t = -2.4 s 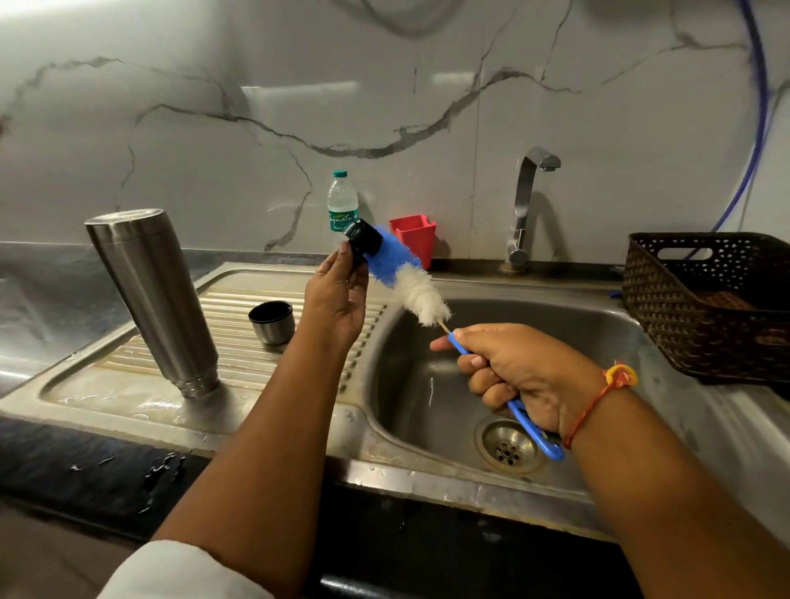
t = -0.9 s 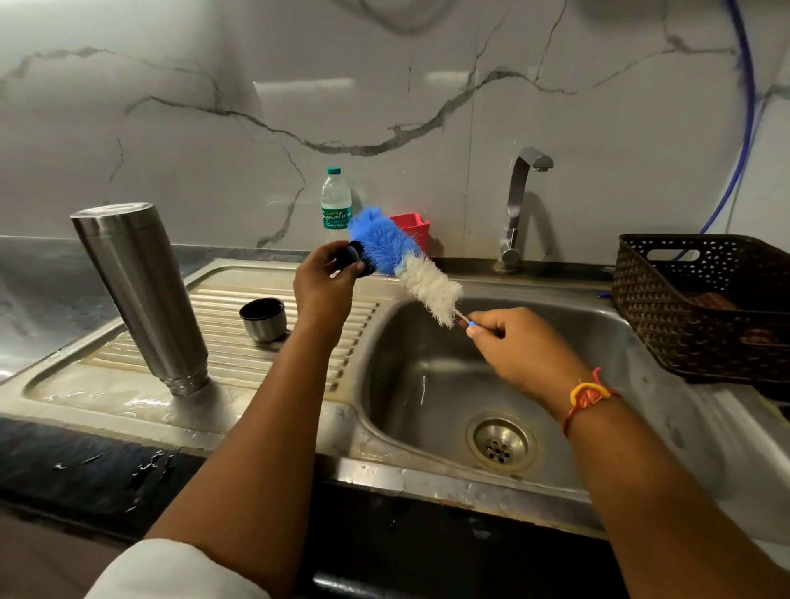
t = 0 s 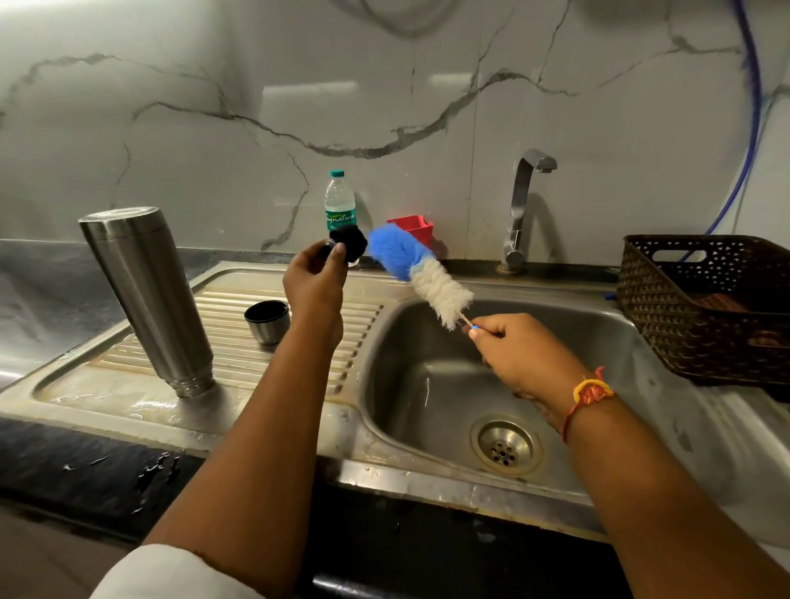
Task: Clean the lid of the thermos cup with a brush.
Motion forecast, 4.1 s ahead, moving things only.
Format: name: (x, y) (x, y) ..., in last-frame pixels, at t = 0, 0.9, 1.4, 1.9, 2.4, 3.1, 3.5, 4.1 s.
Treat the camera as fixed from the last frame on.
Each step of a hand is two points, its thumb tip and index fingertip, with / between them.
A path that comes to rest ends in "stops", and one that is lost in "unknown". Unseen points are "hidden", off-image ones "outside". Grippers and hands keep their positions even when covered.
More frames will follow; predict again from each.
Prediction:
blue and white bottle brush: (442, 291) (416, 303) (437, 259) (423, 286) (417, 287) (421, 297) (420, 300) (420, 293)
black thermos stopper lid: (346, 245) (374, 254) (359, 256) (352, 257) (356, 263) (345, 237) (389, 250) (391, 247)
left hand: (341, 250)/(331, 246) (365, 266)/(362, 261) (363, 262)/(346, 256) (367, 265)/(352, 248) (366, 259)/(351, 254) (344, 253)/(344, 251) (374, 265)/(366, 251) (384, 267)/(376, 250)
right hand: (473, 326)/(461, 333) (450, 339)/(429, 347) (478, 312)/(453, 300) (471, 331)/(453, 304) (467, 337)/(447, 306) (465, 337)/(441, 336) (463, 333)/(436, 334) (469, 324)/(438, 325)

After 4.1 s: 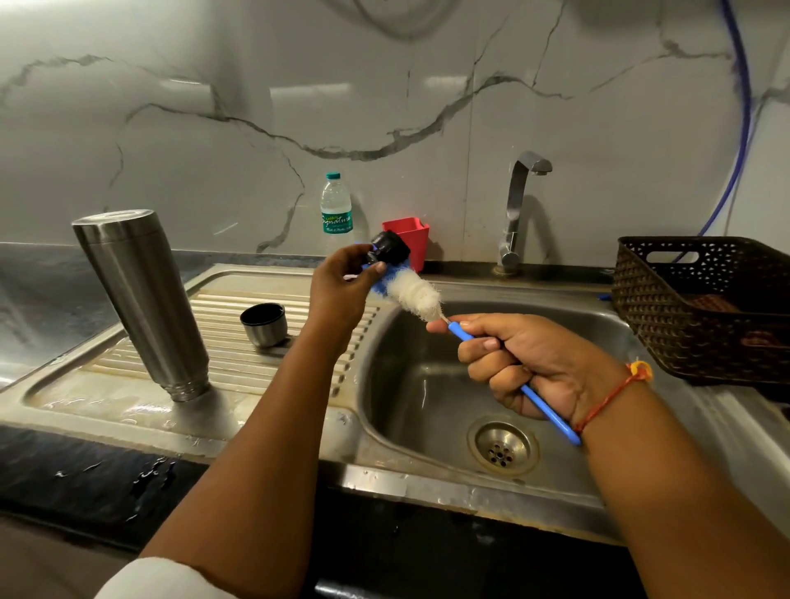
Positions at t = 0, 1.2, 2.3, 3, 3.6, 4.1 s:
blue and white bottle brush: (417, 295) (415, 293) (414, 285) (411, 288) (447, 269) (425, 282)
black thermos stopper lid: (388, 249) (336, 254) (328, 259) (351, 261) (363, 248) (333, 248)
left hand: (381, 270)/(372, 252) (364, 264)/(346, 243) (318, 258)/(326, 254) (343, 257)/(352, 252) (351, 251)/(359, 247) (324, 250)/(331, 254)
right hand: (466, 326)/(436, 327) (456, 329)/(442, 329) (447, 323)/(437, 321) (445, 330)/(430, 328) (469, 306)/(457, 314) (456, 319)/(443, 323)

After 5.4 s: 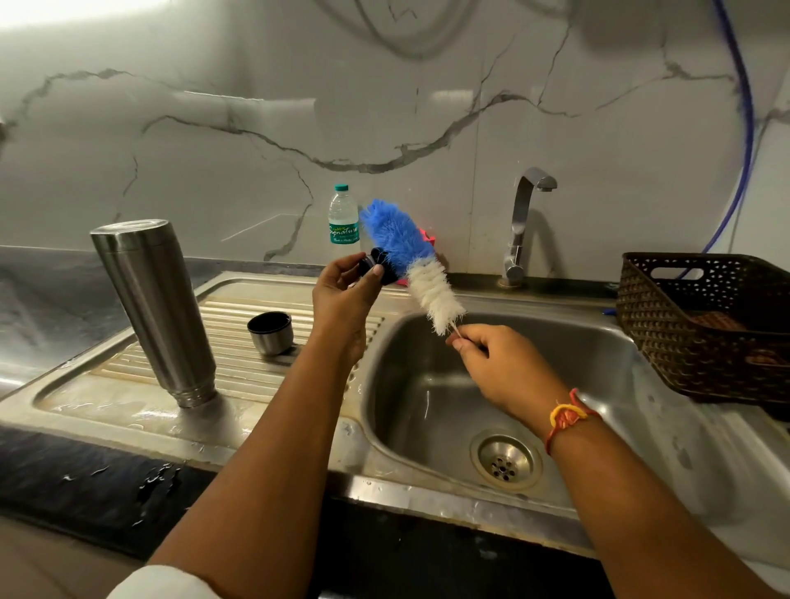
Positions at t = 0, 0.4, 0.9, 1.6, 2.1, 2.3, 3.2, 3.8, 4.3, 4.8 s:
blue and white bottle brush: (436, 295) (428, 326) (431, 291) (430, 298) (439, 288) (421, 290) (437, 283) (427, 291) (436, 299) (426, 295)
black thermos stopper lid: (379, 266) (372, 249) (345, 252) (358, 266) (347, 263) (343, 262) (349, 265) (362, 269) (342, 256) (349, 261)
left hand: (369, 272)/(358, 261) (358, 259)/(354, 255) (338, 252)/(351, 256) (349, 260)/(364, 272) (337, 262)/(339, 269) (335, 257)/(336, 267) (331, 256)/(340, 270) (349, 254)/(358, 268) (326, 251)/(339, 262) (338, 255)/(364, 262)
right hand: (454, 340)/(441, 341) (459, 351)/(450, 352) (458, 329)/(442, 328) (460, 343)/(442, 334) (468, 330)/(453, 327) (459, 334)/(444, 333) (470, 328)/(453, 322) (463, 335)/(448, 327) (469, 338)/(455, 330) (460, 335)/(441, 337)

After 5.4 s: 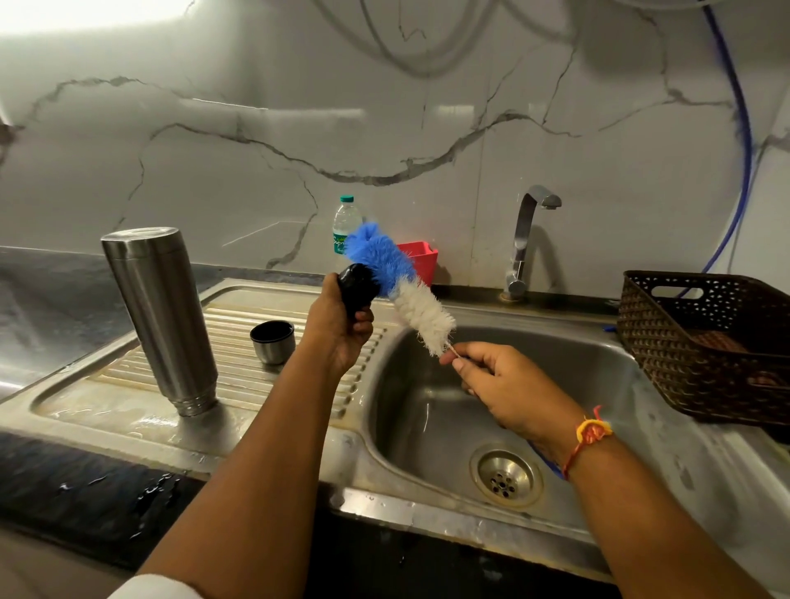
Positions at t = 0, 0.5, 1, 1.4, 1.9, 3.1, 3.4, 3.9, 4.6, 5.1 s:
blue and white bottle brush: (426, 316) (432, 299) (437, 307) (446, 308) (443, 305) (448, 291) (444, 294) (437, 303) (441, 310) (445, 298)
black thermos stopper lid: (357, 287) (358, 276) (374, 281) (395, 277) (388, 268) (376, 272) (397, 280) (389, 284) (391, 271) (379, 277)
left hand: (353, 279)/(375, 286) (342, 268)/(358, 277) (372, 278)/(373, 269) (378, 277)/(380, 264) (372, 275)/(380, 270) (358, 268)/(368, 275) (377, 270)/(387, 282) (381, 273)/(391, 280) (386, 288)/(379, 272) (365, 281)/(380, 278)
right hand: (458, 356)/(440, 357) (465, 342)/(454, 330) (472, 349)/(463, 332) (472, 353)/(462, 340) (468, 345)/(448, 345) (472, 342)/(456, 337) (467, 345)/(450, 337) (462, 353)/(448, 338) (457, 353)/(439, 349) (472, 337)/(451, 338)

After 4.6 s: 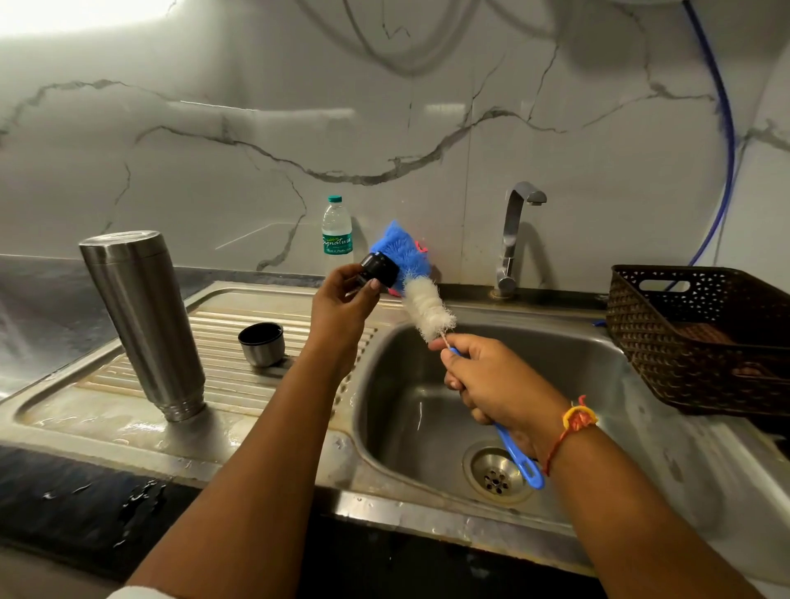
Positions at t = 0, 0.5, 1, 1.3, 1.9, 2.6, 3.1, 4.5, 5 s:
blue and white bottle brush: (427, 309) (431, 297) (408, 309) (435, 291) (421, 314) (425, 306) (406, 301) (454, 295) (434, 302)
black thermos stopper lid: (378, 270) (366, 277) (354, 284) (367, 279) (361, 281) (371, 281) (333, 282) (376, 282) (400, 283)
left hand: (373, 288)/(366, 272) (352, 281)/(368, 278) (347, 282)/(366, 282) (349, 272)/(363, 280) (378, 289)/(363, 271) (380, 282)/(365, 262) (307, 258)/(336, 267) (380, 295)/(368, 280) (393, 295)/(393, 277)
right hand: (444, 351)/(426, 348) (459, 335)/(438, 336) (438, 346)/(418, 348) (457, 333)/(438, 332) (444, 356)/(428, 348) (449, 346)/(429, 346) (440, 349)/(414, 331) (467, 340)/(452, 323) (449, 338)/(425, 334)

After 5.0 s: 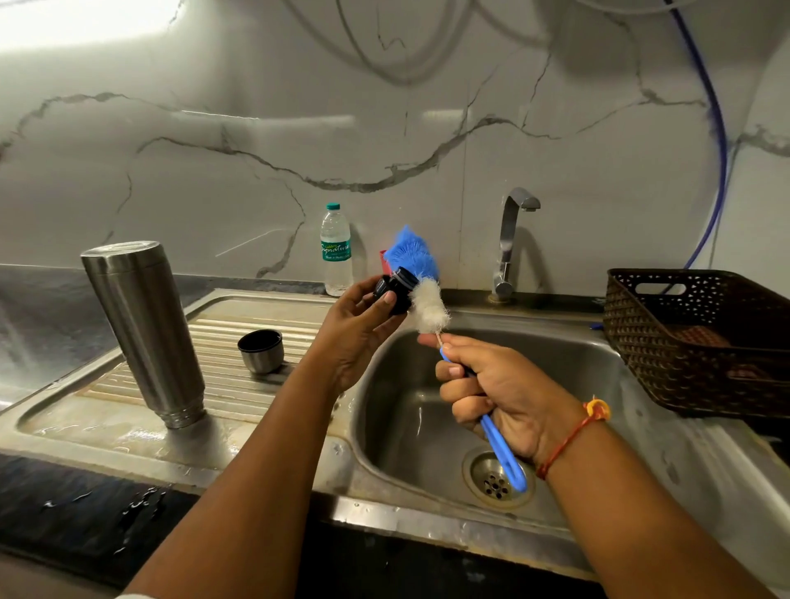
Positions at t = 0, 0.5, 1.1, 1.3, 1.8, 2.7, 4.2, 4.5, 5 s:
blue and white bottle brush: (430, 308) (455, 292) (427, 304) (463, 276) (423, 319) (421, 341) (462, 305) (440, 308) (429, 322)
black thermos stopper lid: (396, 289) (403, 299) (391, 300) (411, 308) (346, 302) hidden (250, 419) stops
small steel thermos cup lid: (260, 351) (260, 351) (260, 351) (260, 351) (260, 351) (260, 351) (374, 304) (351, 294) (368, 296)
left hand: (389, 301)/(390, 283) (389, 295)/(394, 285) (371, 284)/(394, 290) (393, 297)/(404, 299) (359, 315)/(333, 300) (316, 382)/(280, 351) (360, 308)/(365, 303) (337, 301)/(342, 298) (347, 295)/(358, 287)
right hand: (445, 343)/(421, 339) (467, 341)/(451, 325) (445, 356)/(430, 331) (467, 330)/(454, 311) (446, 356)/(436, 340) (446, 377)/(438, 376) (472, 340)/(463, 347) (456, 344)/(447, 348) (451, 355)/(438, 345)

